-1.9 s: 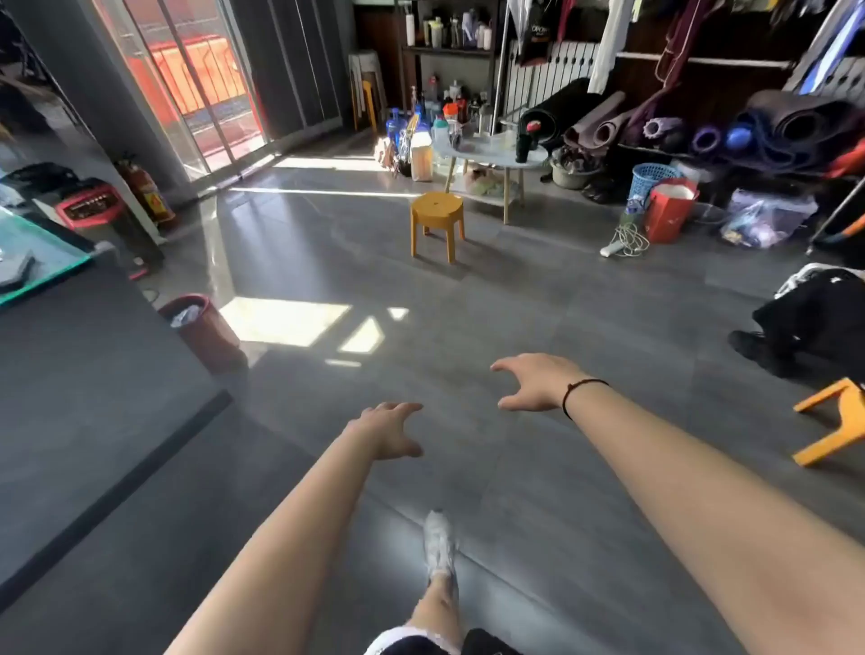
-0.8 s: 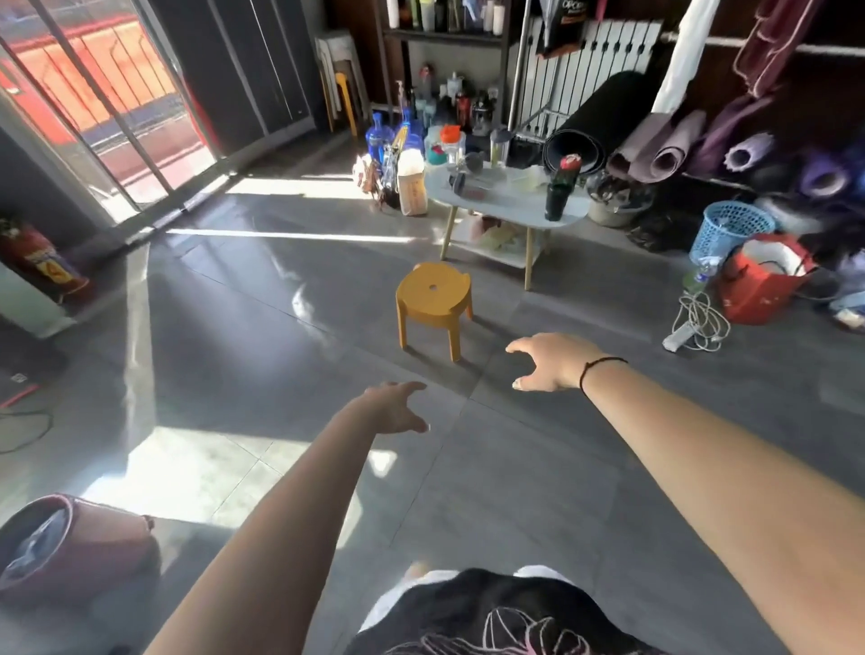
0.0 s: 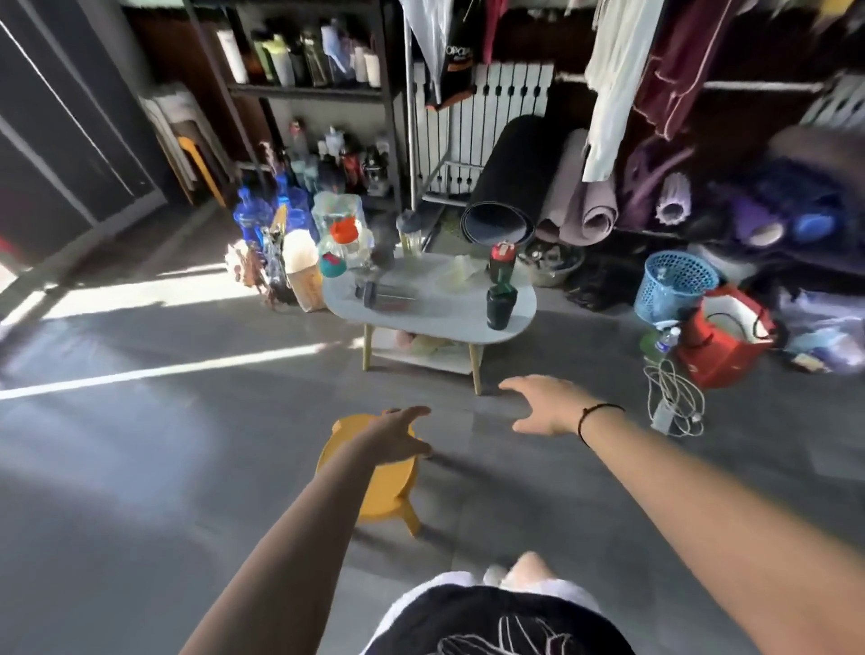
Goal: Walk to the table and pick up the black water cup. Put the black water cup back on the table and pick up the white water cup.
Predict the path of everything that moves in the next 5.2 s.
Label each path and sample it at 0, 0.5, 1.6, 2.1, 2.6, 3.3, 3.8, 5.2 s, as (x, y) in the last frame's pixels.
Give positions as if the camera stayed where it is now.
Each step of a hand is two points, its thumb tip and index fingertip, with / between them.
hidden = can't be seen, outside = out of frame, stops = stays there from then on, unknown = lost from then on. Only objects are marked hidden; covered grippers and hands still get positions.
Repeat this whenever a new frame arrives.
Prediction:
white translucent shaker cup: (461, 271) (461, 271) (461, 271) (461, 271) (461, 271) (461, 271) (461, 271) (474, 255)
left hand: (426, 453)/(422, 409) (437, 313)/(434, 293) (402, 243)/(416, 229) (403, 293)/(415, 261) (401, 328)/(418, 296) (434, 276)/(434, 246) (461, 283)/(454, 252) (476, 275)/(469, 248)
right hand: (514, 421)/(500, 382) (507, 280)/(496, 265) (482, 252)/(503, 236) (478, 287)/(496, 274) (481, 299)/(490, 284) (485, 312)/(528, 298) (486, 305)/(499, 287) (484, 304)/(505, 290)

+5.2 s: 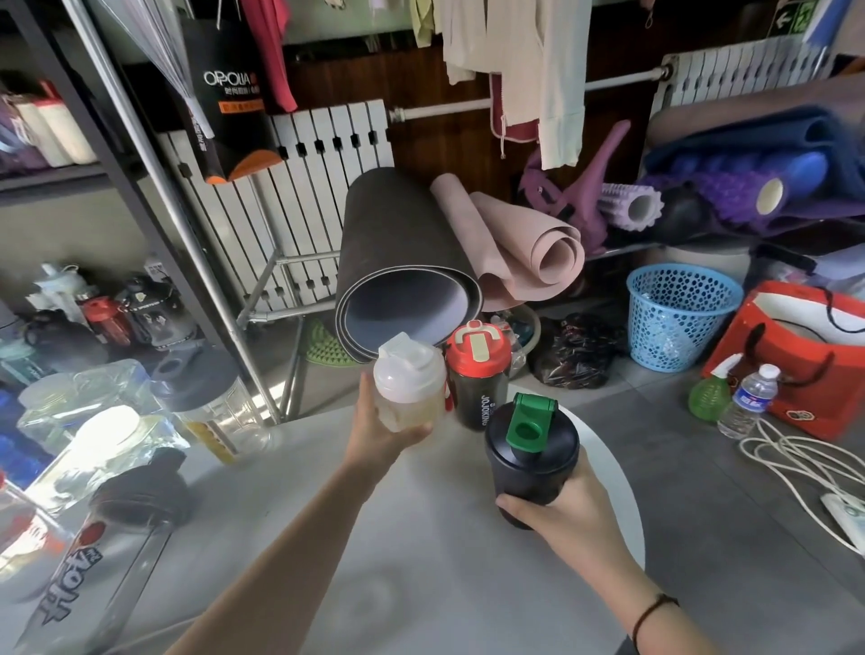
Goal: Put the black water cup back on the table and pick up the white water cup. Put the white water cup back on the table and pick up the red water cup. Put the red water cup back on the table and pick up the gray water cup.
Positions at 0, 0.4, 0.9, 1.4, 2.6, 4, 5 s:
black shaker cup with green cap: (528, 459) (404, 466) (315, 417) (340, 405) (342, 419) stops
gray-lidded shaker cup with yellow label: (211, 401) (211, 401) (211, 401) (211, 401) (211, 401) (404, 405) (528, 394)
left hand: (435, 434)/(387, 372) (445, 537)/(390, 447) (357, 445)/(312, 402) (374, 434)/(334, 391) (260, 475)/(234, 456) (428, 401)/(385, 306) (554, 386)/(513, 322)
right hand: (500, 508)/(527, 441) (388, 519)/(417, 427) (474, 426)/(519, 362) (473, 418)/(485, 367) (485, 473)/(520, 411) (532, 529)/(592, 474) (537, 535)/(590, 473)

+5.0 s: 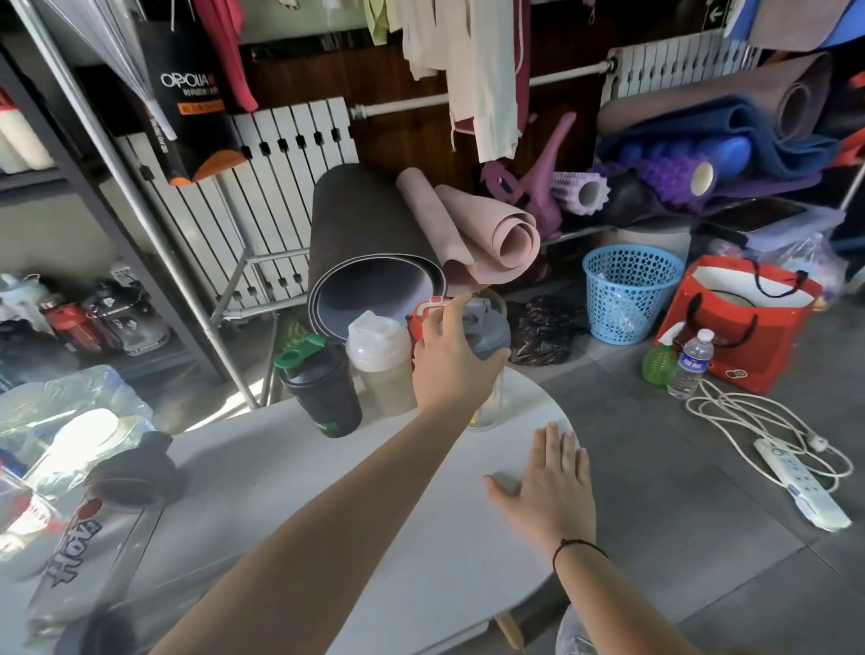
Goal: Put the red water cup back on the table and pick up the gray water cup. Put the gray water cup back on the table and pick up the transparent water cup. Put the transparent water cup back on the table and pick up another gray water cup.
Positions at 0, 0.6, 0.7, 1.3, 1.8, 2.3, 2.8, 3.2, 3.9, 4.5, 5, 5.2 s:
gray-lidded shaker cup with yellow label: (484, 359) (480, 364) (482, 364) (473, 366) (473, 366) (473, 366) (386, 410) (306, 419) (303, 429) (324, 422) (337, 419) (338, 418)
transparent gray-lidded shaker cup with whisk ball: (149, 614) (149, 614) (149, 614) (149, 614) (172, 625) (240, 538) (172, 555) (153, 560) (389, 491) (402, 399) stops
left hand: (503, 348)/(466, 296) (501, 349)/(462, 303) (501, 348)/(464, 299) (311, 615)/(305, 650) (199, 553)/(228, 574) (334, 532)/(269, 536) (256, 574)/(190, 558) (228, 600)/(183, 556) (445, 555)/(389, 477) (347, 479)/(297, 446) (356, 470)/(319, 443) (356, 471)/(318, 443)
right hand: (494, 475)/(543, 426) (491, 472)/(543, 426) (491, 472)/(543, 425) (489, 473)/(544, 426) (491, 471)/(546, 426) (469, 439)/(527, 381) (362, 476)/(399, 444) (305, 479)/(335, 427) (392, 565)/(405, 515) (401, 463)/(425, 418) stops

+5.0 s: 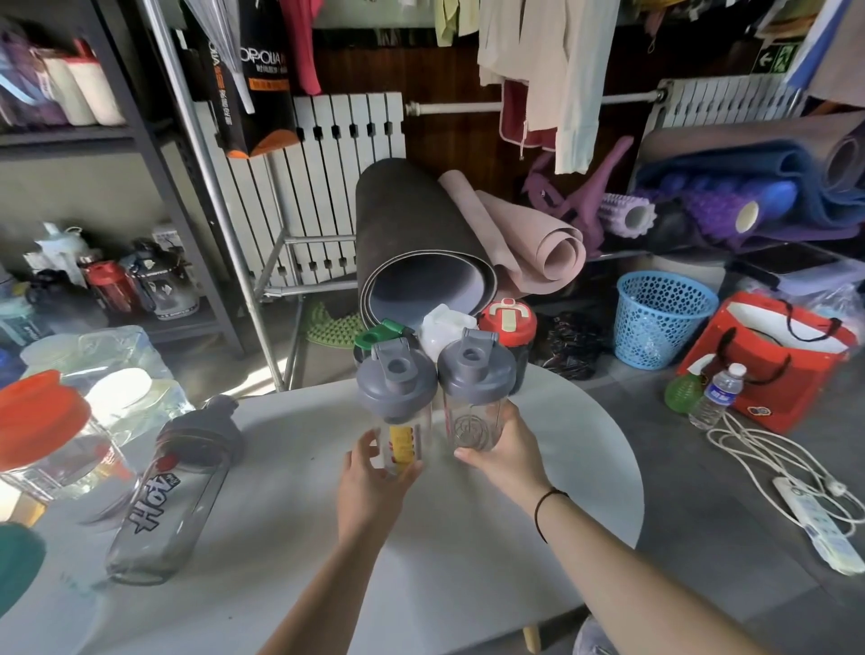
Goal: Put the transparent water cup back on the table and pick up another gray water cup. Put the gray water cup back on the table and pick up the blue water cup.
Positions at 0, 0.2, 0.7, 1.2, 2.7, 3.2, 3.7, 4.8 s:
gray shaker cup with 'Hot' lettering: (174, 492) (174, 492) (174, 492) (174, 492) (252, 407) (610, 365) (421, 498) (413, 473)
left hand: (416, 457)/(378, 426) (416, 458)/(376, 427) (419, 463)/(375, 430) (417, 471)/(374, 432) (319, 452)/(232, 394) (651, 423)/(573, 362) (481, 568)/(379, 473) (464, 530)/(382, 470)
right hand: (458, 453)/(485, 409) (458, 455)/(484, 409) (461, 468)/(483, 422) (458, 473)/(490, 426) (548, 494)/(600, 439) (568, 506)/(594, 449) (543, 491)/(600, 439) (544, 491)/(598, 438)

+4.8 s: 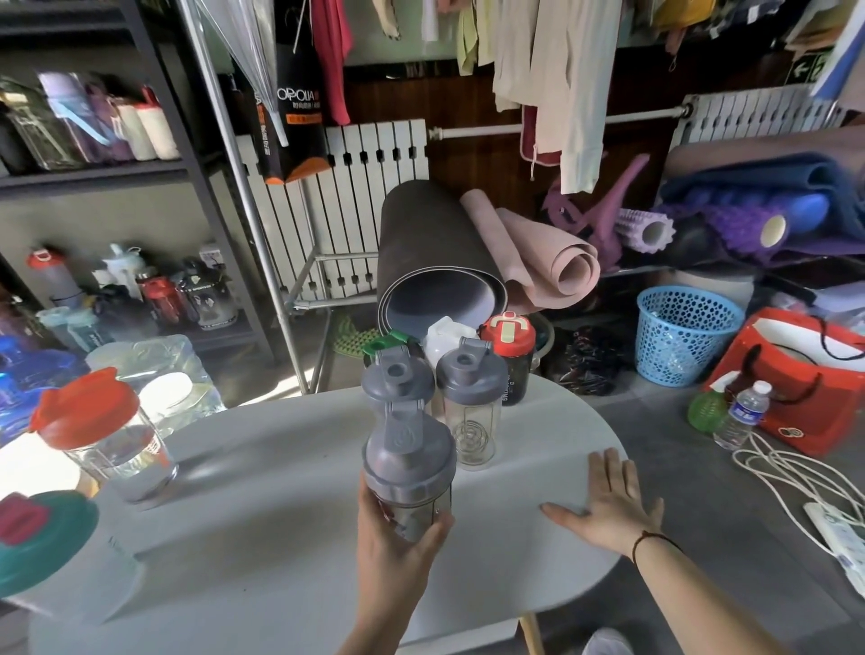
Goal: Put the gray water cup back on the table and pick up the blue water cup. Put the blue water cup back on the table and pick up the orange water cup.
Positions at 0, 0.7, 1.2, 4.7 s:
clear shaker cup with orange lid: (108, 436) (108, 436) (108, 436) (561, 489)
left hand: (451, 521)/(383, 466) (360, 559)/(309, 475) (154, 460)/(140, 409) (486, 576)/(460, 412)
right hand: (539, 496)/(597, 448) (537, 496)/(597, 445) (539, 499)/(580, 470) (539, 608)/(553, 489)

